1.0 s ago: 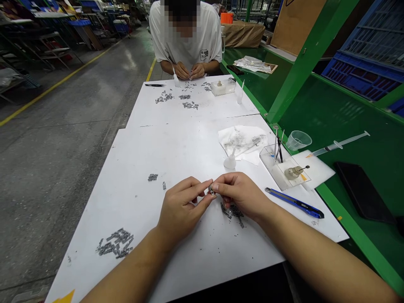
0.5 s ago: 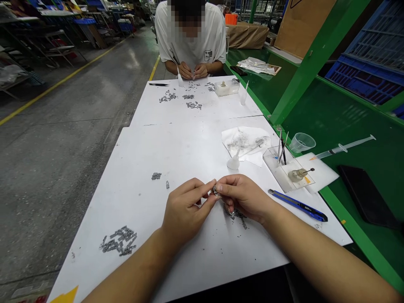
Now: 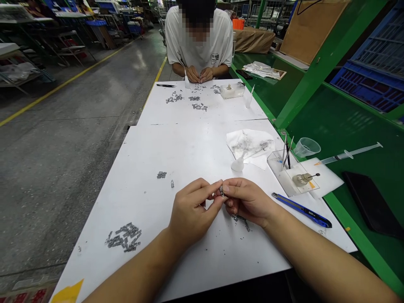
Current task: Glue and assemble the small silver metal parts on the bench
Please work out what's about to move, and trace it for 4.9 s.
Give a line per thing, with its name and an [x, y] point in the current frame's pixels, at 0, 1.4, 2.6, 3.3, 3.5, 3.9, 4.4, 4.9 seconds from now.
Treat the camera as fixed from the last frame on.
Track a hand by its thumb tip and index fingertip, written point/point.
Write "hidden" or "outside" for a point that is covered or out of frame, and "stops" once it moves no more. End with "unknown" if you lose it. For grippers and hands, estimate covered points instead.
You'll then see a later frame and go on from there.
small silver metal assembly: [222, 192] [220, 195] [216, 195] [220, 194] [219, 194] [213, 193] [218, 197] [215, 203]
thin metal applicator rod: [311, 178] [311, 178] [311, 178] [311, 178] [311, 178] [311, 178] [311, 178] [301, 185]
left hand: [219, 195]/[225, 181] [215, 191]/[222, 192] [216, 198]/[224, 190] [215, 196]/[223, 192] [216, 195]/[223, 192] [211, 193]/[215, 193] [214, 196]/[218, 200] [211, 202]/[216, 205]
right hand: [221, 188]/[219, 196] [221, 189]/[220, 203] [226, 200]/[216, 199] [226, 197]/[219, 194] [227, 197]/[220, 195] [232, 194]/[223, 190] [321, 178]/[321, 169] unknown

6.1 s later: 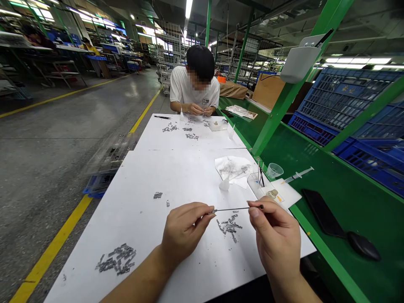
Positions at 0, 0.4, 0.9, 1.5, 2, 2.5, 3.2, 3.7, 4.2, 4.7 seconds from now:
thin metal applicator rod: [240, 209] [240, 208] [295, 190] [278, 191] [280, 192] [294, 188] [246, 218] [231, 215] [230, 216] [256, 202]
left hand: [212, 213]/[217, 212] [211, 213]/[216, 211] [212, 216]/[216, 218] [211, 215]/[215, 217] [211, 216]/[215, 218] [207, 214]/[210, 219] [216, 211]/[217, 216] [215, 205]/[215, 213] [214, 203]/[214, 216] [216, 208]/[217, 209]
right hand: [251, 210]/[250, 206] [250, 210]/[249, 206] [302, 189]/[303, 190] [277, 190]/[278, 192] [279, 191]/[280, 193] [301, 190]/[304, 188] [252, 226]/[251, 219] [240, 226]/[237, 217] [236, 226]/[232, 218] [264, 212]/[264, 205]

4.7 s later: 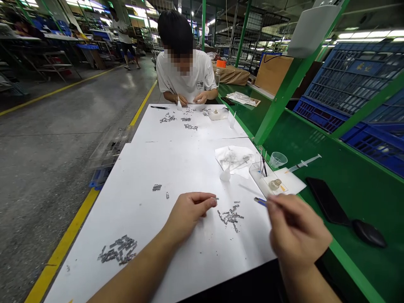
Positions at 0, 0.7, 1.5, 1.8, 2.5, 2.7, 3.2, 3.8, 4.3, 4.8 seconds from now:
small silver metal assembly: [217, 199] [216, 206] [221, 207] [222, 208] [222, 209] [197, 184] [149, 198] [152, 203] hidden hidden
thin metal applicator rod: [258, 194] [284, 180] [280, 183] stops
left hand: [216, 200]/[217, 201] [218, 207]/[222, 202] [222, 212]/[226, 205] [220, 213]/[222, 203] [216, 211]/[221, 206] [193, 190]/[195, 188] [148, 199]/[149, 200] [138, 217]/[146, 218] [168, 197]/[155, 198] [153, 203]/[151, 201]
right hand: [266, 204]/[267, 197] [286, 180]/[287, 179] [228, 213]/[222, 208] [231, 211]/[225, 208] [230, 212]/[224, 208] [241, 212]/[236, 207] [248, 216]/[247, 215] [248, 219]/[245, 218] stops

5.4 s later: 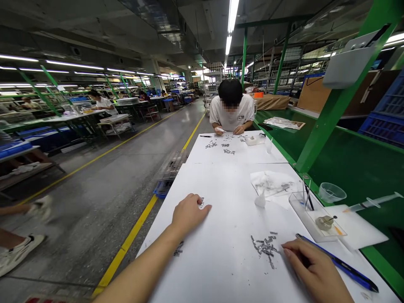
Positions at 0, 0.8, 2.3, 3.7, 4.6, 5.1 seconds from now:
white needle-tip glue bottle: [260, 200] [260, 200] [260, 200] [276, 201] [273, 225] [273, 225]
small silver metal part: hidden hidden [209, 228] [235, 221] [238, 225] [238, 225]
small silver metal strip: hidden [259, 241] [241, 247] stops
left hand: [207, 205]/[200, 207] [177, 253]/[185, 236] [209, 224]/[209, 226] [237, 225]/[238, 216] [239, 228]/[242, 219] [240, 228]/[242, 219]
right hand: [285, 251]/[283, 253] [268, 247]/[264, 247] [257, 203]/[256, 197] [275, 196]/[265, 200] [258, 220]/[255, 221] [259, 219]/[254, 220]

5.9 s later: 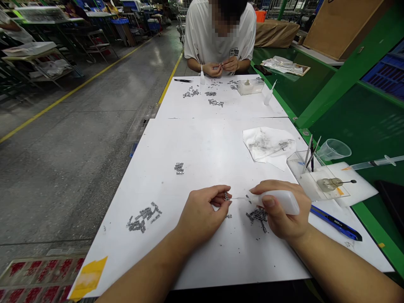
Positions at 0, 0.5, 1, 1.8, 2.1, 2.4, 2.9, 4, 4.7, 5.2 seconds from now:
white needle-tip glue bottle: [278, 201] [278, 201] [279, 201] [280, 200] [279, 200] [279, 199] [289, 161] [279, 187] stops
right hand: [262, 196]/[253, 196] [262, 197]/[254, 196] [262, 196]/[254, 195] [264, 196]/[256, 195] [262, 194]/[254, 193] [262, 196]/[254, 195] [296, 153]/[279, 156] [264, 181]/[257, 187] stops

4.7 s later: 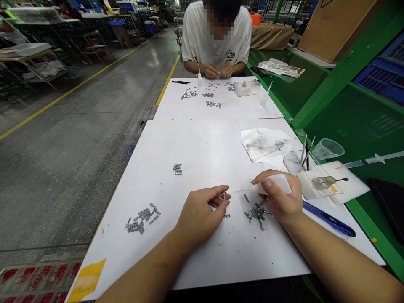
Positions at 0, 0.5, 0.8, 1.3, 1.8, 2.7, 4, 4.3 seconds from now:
white needle-tip glue bottle: [275, 185] [275, 185] [275, 186] [275, 185] [283, 175] [274, 182] stops
right hand: [261, 179]/[254, 185] [262, 180]/[254, 186] [262, 179]/[254, 185] [262, 179]/[254, 185] [280, 168]/[265, 176] [261, 177]/[254, 184] stops

